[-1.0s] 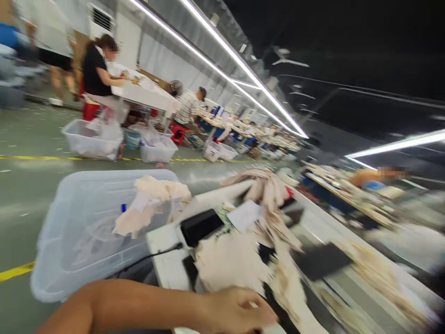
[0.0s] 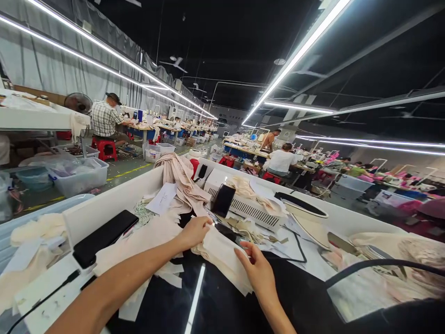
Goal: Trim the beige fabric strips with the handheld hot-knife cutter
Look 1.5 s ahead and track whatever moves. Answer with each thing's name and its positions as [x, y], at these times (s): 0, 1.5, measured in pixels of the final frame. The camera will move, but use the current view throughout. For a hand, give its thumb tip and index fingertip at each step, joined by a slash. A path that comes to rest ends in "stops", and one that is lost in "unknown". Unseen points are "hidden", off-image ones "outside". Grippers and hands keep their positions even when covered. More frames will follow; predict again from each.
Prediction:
bundle of beige fabric with paper tags: [28, 252] [60, 231]
left hand: [215, 228]/[211, 223] [96, 221]/[97, 223]

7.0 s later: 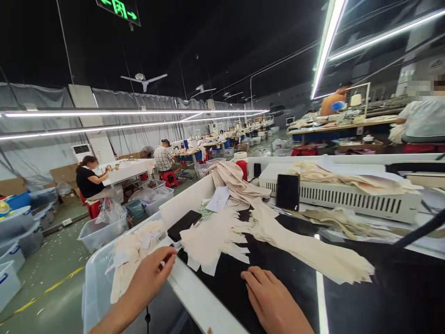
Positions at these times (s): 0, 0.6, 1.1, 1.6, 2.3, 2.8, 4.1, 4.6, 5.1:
black handheld hot-knife cutter: [417, 292] [417, 292] [417, 292] [417, 292] [417, 292] [417, 292] [417, 292] outside outside
single beige fabric piece: hidden hidden hidden hidden [233, 262] [250, 310] outside outside outside
left hand: [172, 256]/[176, 256] [218, 224]/[215, 220] [218, 221]/[216, 219] [222, 223]/[220, 219] [233, 232]/[231, 236] [257, 263]/[248, 282] outside outside outside

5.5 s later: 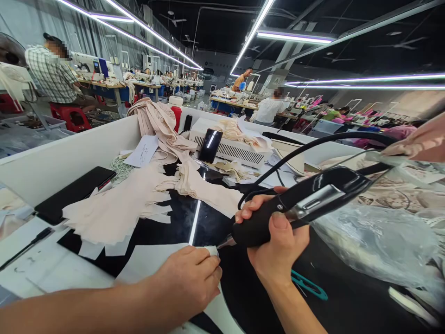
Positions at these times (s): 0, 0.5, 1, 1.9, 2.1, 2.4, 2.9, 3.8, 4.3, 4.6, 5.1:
black handheld hot-knife cutter: [299, 206] [301, 209] [300, 206] [294, 208] [295, 207] [291, 208] [281, 206] [403, 273] [393, 272] [386, 272] hidden
single beige fabric piece: [167, 274] [162, 271] [163, 273] [162, 273] [162, 274] [161, 274] [163, 273] [160, 250] stops
left hand: [221, 283]/[218, 270] [215, 276]/[216, 270] [217, 280]/[217, 267] [215, 279]/[215, 266] [215, 277]/[214, 268] [214, 278]/[214, 267] [215, 278]/[213, 268] [220, 293]/[222, 282] [217, 290]/[216, 286] stops
right hand: [268, 204]/[272, 192] [257, 206]/[270, 194] [260, 207]/[270, 194] [259, 209]/[265, 200] [257, 207]/[266, 199] [256, 207]/[266, 196] [247, 208]/[261, 195] [306, 246]/[314, 224] [297, 249]/[303, 233] [290, 250]/[300, 228] [296, 260]/[306, 236]

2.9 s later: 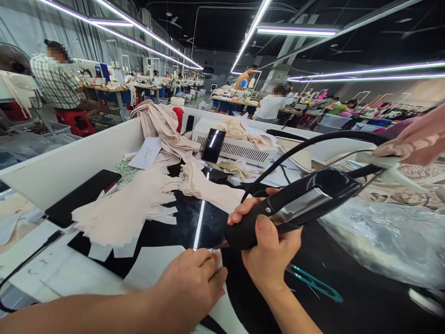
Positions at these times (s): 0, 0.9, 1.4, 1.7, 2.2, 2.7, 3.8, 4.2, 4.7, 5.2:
black handheld hot-knife cutter: [292, 208] [383, 257] [371, 256] [367, 258] [380, 273] [393, 277] [358, 248] [366, 254] [375, 265] [367, 264]
single beige fabric piece: [170, 276] [166, 252] [165, 251] [165, 252] [166, 253] [169, 253] stops
left hand: [224, 281]/[221, 270] [229, 296]/[231, 285] [226, 293]/[225, 288] [225, 293]/[228, 287] [226, 293]/[228, 289] [215, 287]/[215, 285] [218, 288]/[219, 285] [217, 287]/[220, 287] [216, 287]/[219, 287] [209, 275]/[216, 273]
right hand: [255, 209]/[269, 196] [319, 248]/[326, 225] [310, 251]/[314, 234] [302, 252]/[312, 229] [309, 263]/[318, 237] [318, 268]/[324, 238] [290, 236]/[309, 219] [300, 242]/[317, 224] [301, 253]/[314, 231] [303, 251]/[320, 229]

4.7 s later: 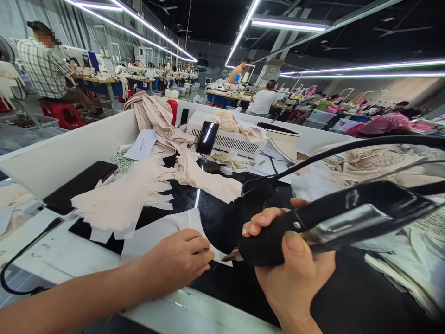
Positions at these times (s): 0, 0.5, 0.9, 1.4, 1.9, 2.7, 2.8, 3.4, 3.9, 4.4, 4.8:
black handheld hot-knife cutter: [332, 223] [329, 225] [322, 207] [300, 203] [286, 204] [281, 214] [278, 214] [304, 207] [304, 216] [329, 234] [311, 207]
single beige fabric piece: [168, 235] [168, 234] [182, 245] [186, 256] [181, 256] [178, 262] [178, 262] [177, 264] [179, 263] [180, 268] [188, 266]
left hand: [210, 262]/[213, 261] [203, 251]/[210, 249] [190, 256]/[197, 262] [206, 250]/[224, 234] [202, 259]/[215, 242] [202, 260]/[222, 241] [202, 260]/[219, 241] [187, 252]/[196, 254] [197, 226]/[205, 227] [192, 235]/[199, 234] [192, 237]/[200, 235]
right hand: [279, 219]/[291, 203] [281, 219]/[296, 203] [288, 200]/[294, 198] [273, 202]/[276, 203] [256, 202]/[262, 199] [252, 214]/[254, 205] [249, 215]/[252, 206] [254, 208]/[266, 198] [259, 212]/[273, 197] [272, 226]/[284, 211] [263, 202]/[276, 190]

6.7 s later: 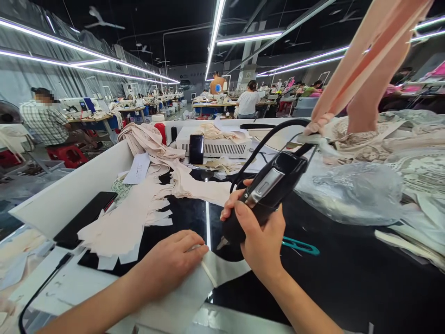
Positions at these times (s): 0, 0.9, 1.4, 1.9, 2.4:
black handheld hot-knife cutter: [264, 197] [254, 199] [291, 203] [315, 214] [294, 210]
single beige fabric piece: [191, 288] [194, 287] [200, 285] [196, 275] [196, 273]
left hand: [200, 256]/[208, 254] [203, 263]/[215, 261] [203, 265]/[216, 261] [219, 277]/[229, 279] [214, 278]/[230, 273]
right hand: [231, 198]/[243, 187] [225, 202]/[236, 200] [251, 206]/[265, 194] [263, 218]/[278, 204] [252, 213]/[264, 202]

